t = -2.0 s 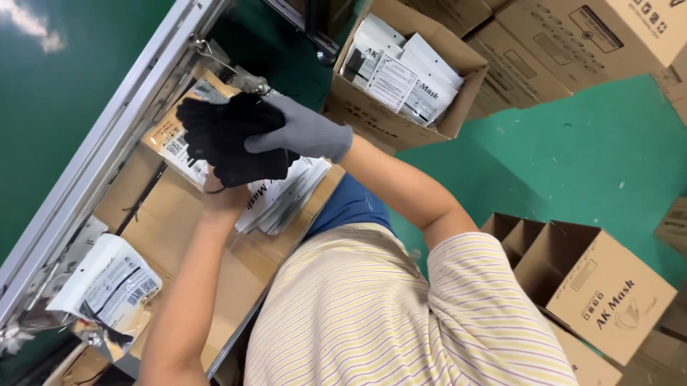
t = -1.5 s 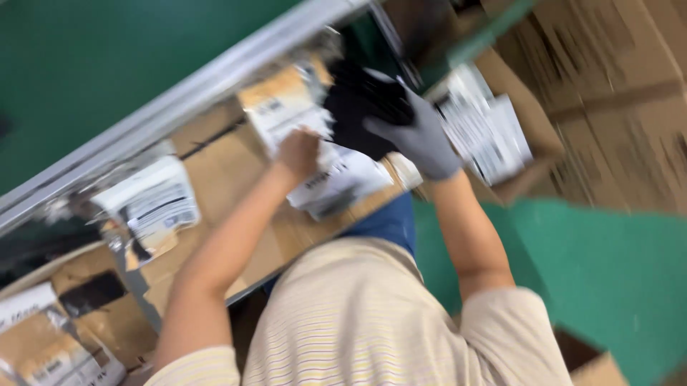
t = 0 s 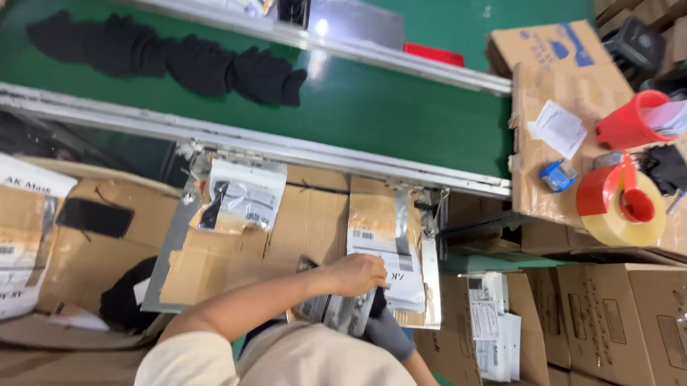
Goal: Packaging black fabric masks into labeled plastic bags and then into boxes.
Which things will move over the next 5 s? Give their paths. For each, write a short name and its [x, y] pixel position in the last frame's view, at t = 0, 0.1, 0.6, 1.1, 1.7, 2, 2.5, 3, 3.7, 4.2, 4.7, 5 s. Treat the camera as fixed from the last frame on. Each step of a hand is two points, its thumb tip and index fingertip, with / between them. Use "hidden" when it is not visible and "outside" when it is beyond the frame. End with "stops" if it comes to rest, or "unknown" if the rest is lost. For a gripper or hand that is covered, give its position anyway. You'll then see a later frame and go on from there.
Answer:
stack of black masks: [370, 302] [339, 269] hidden hidden hidden hidden hidden hidden hidden hidden hidden hidden
AK Mask plastic bag: [341, 303] [345, 296] [350, 273] [276, 196] [269, 195] stops
stack of black masks: hidden hidden hidden hidden [258, 67] [258, 67] [258, 67] [258, 67] [254, 73] [322, 142] [334, 224] [337, 219]
left hand: [386, 281]/[384, 283] [384, 297]/[387, 300] [362, 234]/[367, 230] [295, 223]/[276, 186] [335, 230]/[339, 215] [185, 131]/[179, 121] [132, 73]/[131, 50] [207, 97]/[206, 70] [271, 84]/[264, 77] [374, 150]/[364, 118] [364, 226]/[377, 169] [359, 222]/[376, 176]
right hand: [356, 313]/[361, 288] [357, 309]/[362, 291] [370, 268]/[367, 266] [404, 252]/[414, 238] [416, 159]/[429, 150] [428, 153]/[437, 154] [429, 158]/[436, 159] [426, 155]/[438, 157] [308, 93]/[316, 85] unknown

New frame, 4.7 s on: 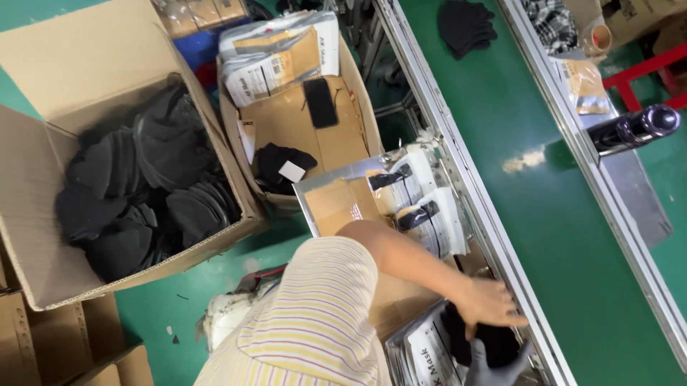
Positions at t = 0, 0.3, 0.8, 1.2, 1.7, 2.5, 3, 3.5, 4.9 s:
stack of black masks: [485, 335] [484, 331] [485, 359] [502, 380] outside outside hidden hidden hidden
AK Mask plastic bag: [429, 352] [429, 352] [429, 352] [443, 340] [454, 327] [459, 357] [404, 340] [430, 232] hidden
left hand: [458, 339]/[524, 322] [459, 331]/[519, 326] [415, 360]/[416, 360] [401, 370]/[411, 363] [447, 364]/[450, 362] outside [453, 371]/[452, 367] [457, 205]/[460, 198] outside
right hand: [474, 339]/[520, 338] [464, 338]/[485, 322] [444, 369]/[463, 355] [445, 364]/[471, 345] outside outside/[427, 383] [407, 366]/[417, 363] [443, 328]/[447, 336] outside

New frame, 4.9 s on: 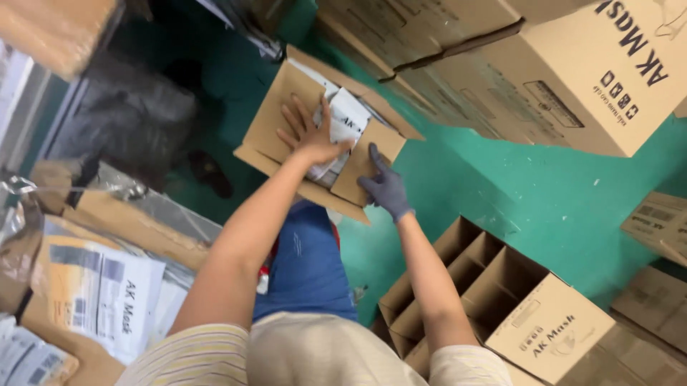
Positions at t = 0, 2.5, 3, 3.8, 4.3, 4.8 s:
AK Mask cardboard box: [325, 131] [323, 149] [304, 158] [289, 157] [316, 149] [309, 149]
red tape dispenser: hidden hidden [321, 168] [319, 177] [305, 169] [317, 183]
left hand: [357, 143]/[326, 92] [297, 108]/[285, 89] [282, 119]/[273, 98] [249, 94]/[250, 100] [276, 109]/[260, 99] [273, 115]/[265, 107]

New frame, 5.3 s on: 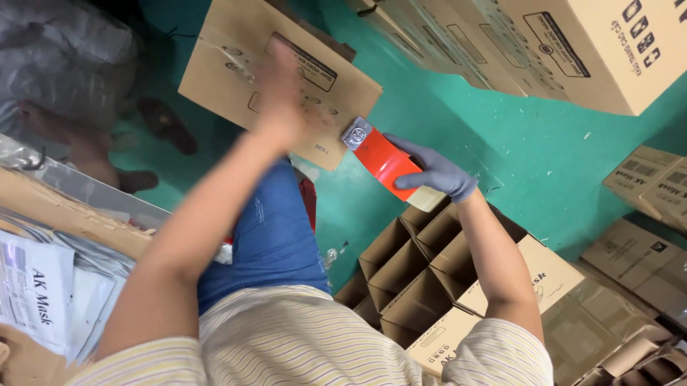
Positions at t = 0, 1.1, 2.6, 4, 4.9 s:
AK Mask plastic bag: [32, 292] [32, 292] [32, 292] [32, 292] [54, 252]
stack of black masks: hidden hidden outside outside [21, 254]
AK Mask cardboard box: [279, 80] [290, 99] stops
red tape dispenser: [392, 164] outside outside stops
left hand: [314, 115]/[282, 51] [344, 211]/[356, 199] outside [37, 293]/outside [123, 261]/[114, 246]
right hand: [397, 185]/[386, 137] [219, 83]/outside outside outside [53, 253]/outside

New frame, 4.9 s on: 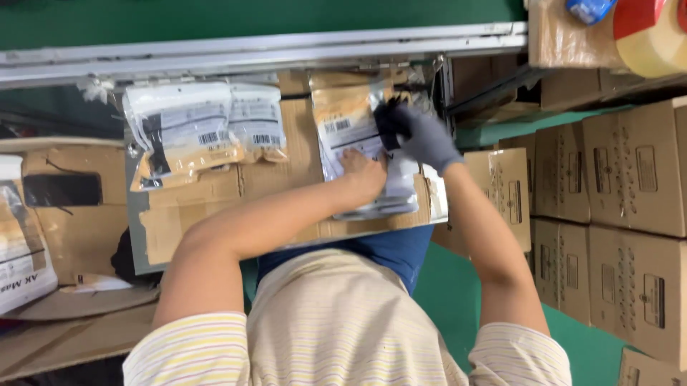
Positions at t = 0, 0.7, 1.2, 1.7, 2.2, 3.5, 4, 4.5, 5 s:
AK Mask plastic bag: [352, 134] [349, 125] [340, 180] [316, 230] [278, 145] hidden hidden hidden hidden
stack of black masks: [393, 123] [414, 157] [392, 185] hidden hidden hidden hidden hidden hidden
AK Mask cardboard box: [492, 202] [492, 202] [492, 202] [492, 202] [492, 202] [512, 256] outside hidden hidden
left hand: [374, 174]/[375, 163] [380, 164]/[383, 155] [379, 218]/[385, 197] [369, 223]/[364, 219] [263, 106]/[268, 97] [503, 239]/[510, 200] outside [614, 283]/[657, 260] [458, 209]/[470, 192]
right hand: [405, 138]/[399, 107] [401, 165]/[395, 156] [382, 210]/[372, 201] [339, 235]/[339, 211] [337, 173]/[339, 168] [475, 305]/[472, 287] outside [605, 369]/[611, 375] outside

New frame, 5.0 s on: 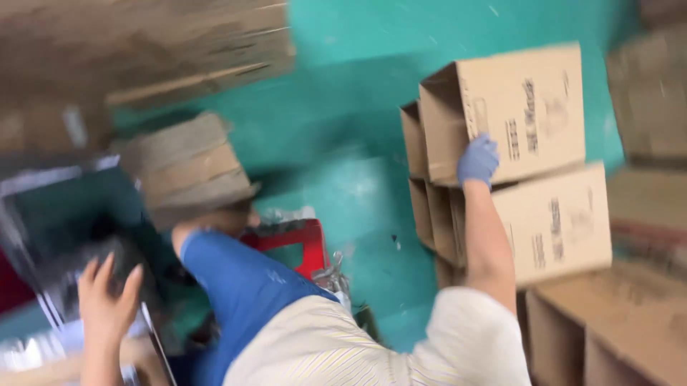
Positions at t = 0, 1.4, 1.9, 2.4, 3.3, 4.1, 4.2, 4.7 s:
AK Mask cardboard box: [505, 116] outside stops
left hand: [138, 273]/[110, 259] outside outside outside outside outside outside outside
right hand: [475, 151]/[489, 139] outside outside outside outside outside outside outside

